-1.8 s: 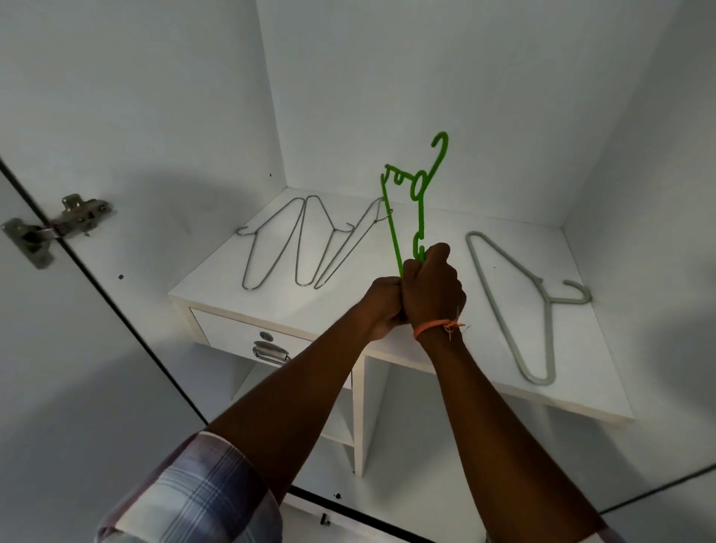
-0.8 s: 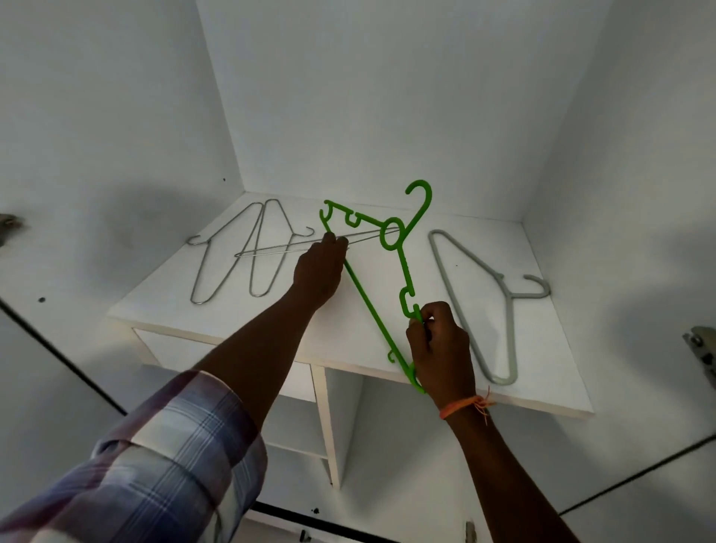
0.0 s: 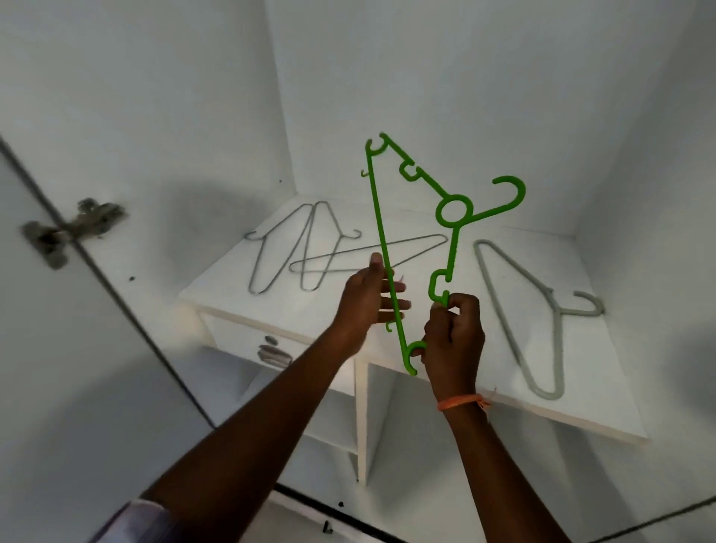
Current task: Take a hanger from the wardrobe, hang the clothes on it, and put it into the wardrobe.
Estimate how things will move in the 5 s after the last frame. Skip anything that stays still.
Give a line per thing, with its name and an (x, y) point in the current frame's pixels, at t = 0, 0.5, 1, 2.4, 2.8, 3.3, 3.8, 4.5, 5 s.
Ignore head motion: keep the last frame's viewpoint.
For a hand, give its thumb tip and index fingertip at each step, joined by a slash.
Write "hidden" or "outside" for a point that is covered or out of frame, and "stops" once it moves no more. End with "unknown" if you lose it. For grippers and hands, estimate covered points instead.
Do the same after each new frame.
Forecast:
green plastic hanger: (420, 237) outside hidden hidden outside outside outside outside outside
left hand: (380, 259)/(397, 277) outside unknown
right hand: (438, 306)/(439, 305) (237, 425)/(217, 459) unknown

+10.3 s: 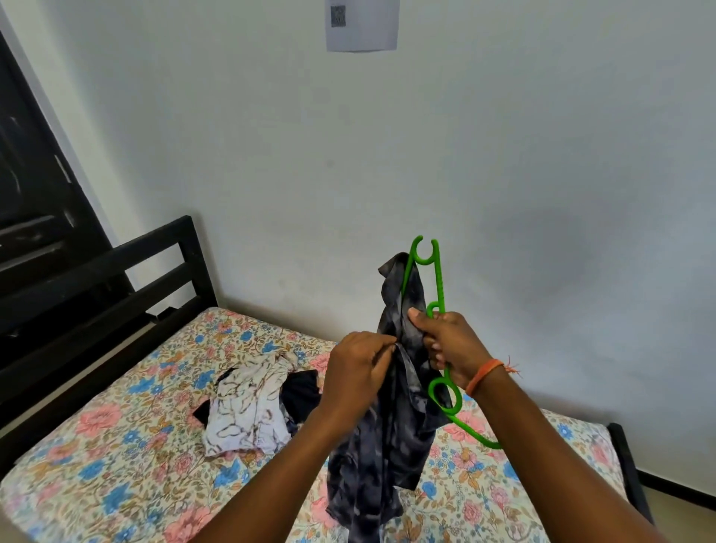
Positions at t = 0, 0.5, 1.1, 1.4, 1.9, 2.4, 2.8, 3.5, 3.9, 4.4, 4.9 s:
green plastic hanger: (430, 347) (436, 361) (434, 361) (433, 359) (436, 371) (437, 339) (440, 376) (462, 397) (476, 354) (488, 343) (470, 328)
dark grey patterned shirt: (386, 414) (397, 426) (382, 433) (378, 431) (401, 442) (424, 434) (409, 435) (448, 458) (436, 436) (432, 409) (434, 401)
left hand: (392, 346)/(393, 337) (397, 364)/(393, 373) (389, 372)/(391, 356) (384, 357)/(383, 357) (397, 305)/(377, 284) (397, 267)/(397, 271) (430, 293)/(430, 296) (393, 341)/(411, 314) (406, 312)/(413, 309) (400, 288)/(412, 288) (395, 289)/(392, 275)
right hand: (410, 311)/(428, 332) (420, 318)/(441, 336) (416, 314)/(431, 333) (416, 308)/(433, 326) (422, 321)/(443, 337) (428, 338)/(456, 355) (427, 331)/(446, 359) (417, 349)/(461, 361) (476, 331)/(505, 312) (504, 324)/(493, 301) (467, 301)/(463, 312)

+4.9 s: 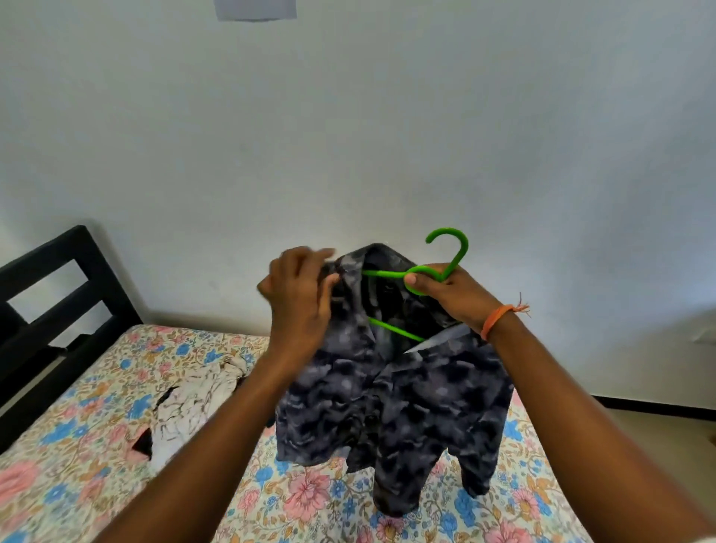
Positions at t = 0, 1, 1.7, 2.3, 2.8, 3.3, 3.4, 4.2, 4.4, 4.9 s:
green plastic hanger: (409, 302) (430, 290) (411, 368) (421, 427) stops
dark grey patterned shirt: (386, 381) (423, 389) (429, 450) (423, 468) (418, 475) (421, 481) (422, 481) (420, 486) stops
left hand: (331, 276)/(326, 262) (386, 415)/(376, 427) (395, 428)/(380, 416) (405, 465)/(398, 469) (418, 449)/(406, 461) (418, 462)/(417, 460) stops
right hand: (404, 277)/(401, 288) (431, 236)/(421, 238) (415, 308)/(405, 326) (414, 390)/(415, 406) (438, 400)/(445, 402) (444, 462)/(445, 463) (442, 458)/(444, 460) (426, 466)/(427, 464) stops

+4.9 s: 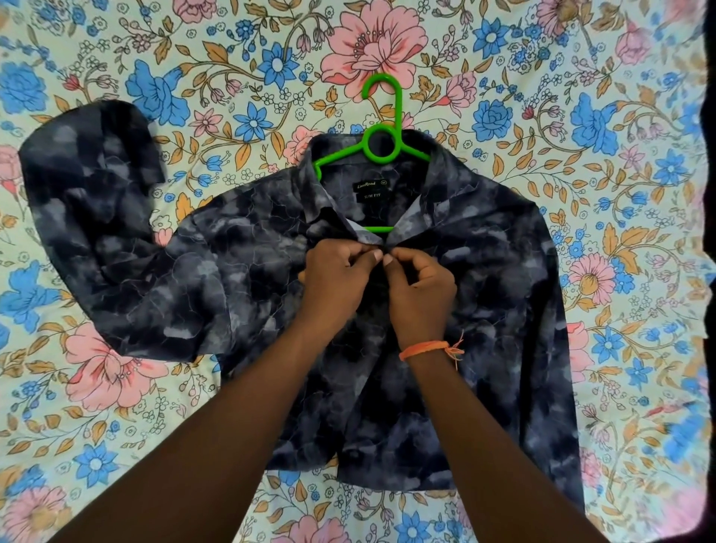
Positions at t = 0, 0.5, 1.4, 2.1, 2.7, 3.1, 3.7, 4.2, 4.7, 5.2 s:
green plastic hanger: (381, 167) (381, 167) (381, 167) (381, 167) (381, 167) (376, 150) hidden hidden hidden hidden
dark grey patterned shirt: (380, 319) (380, 319) (384, 320) (381, 319) (377, 315) (382, 324) (571, 477) hidden hidden hidden
left hand: (377, 250)/(382, 254) (377, 244)/(378, 260) (380, 236)/(383, 249) (376, 240)/(376, 258) (298, 186)/(296, 209) (329, 174)/(309, 176) outside unknown
right hand: (390, 255)/(390, 251) (397, 272)/(392, 248) (393, 264)/(390, 246) (392, 242)/(390, 251) (477, 114)/(466, 114) (378, 119)/(399, 113) unknown

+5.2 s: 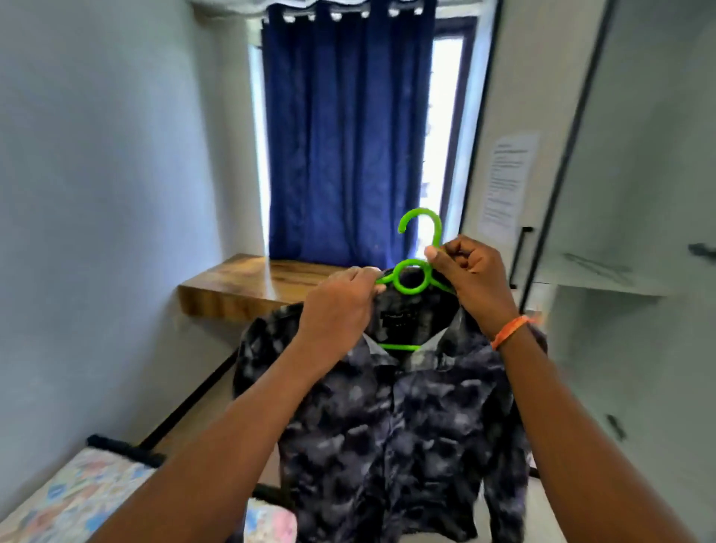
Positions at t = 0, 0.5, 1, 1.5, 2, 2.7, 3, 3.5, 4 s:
green plastic hanger: (409, 291) (677, 268) outside (684, 140) (715, 57) (696, 19) (691, 27) (697, 29) hidden
dark grey patterned shirt: (394, 425) (639, 410) (670, 345) (657, 241) (676, 159) (685, 104) (681, 110) (686, 132) (686, 132)
left hand: (380, 284)/(373, 281) (648, 256)/(642, 250) (695, 205)/(691, 204) (650, 155)/(644, 143) (682, 106)/(669, 95) (688, 69)/(690, 52) (667, 81)/(665, 75) (674, 92)/(675, 84) (625, 189)/(614, 181)
right hand: (424, 249)/(438, 266) outside outside outside outside outside outside outside (645, 183)/(661, 172)

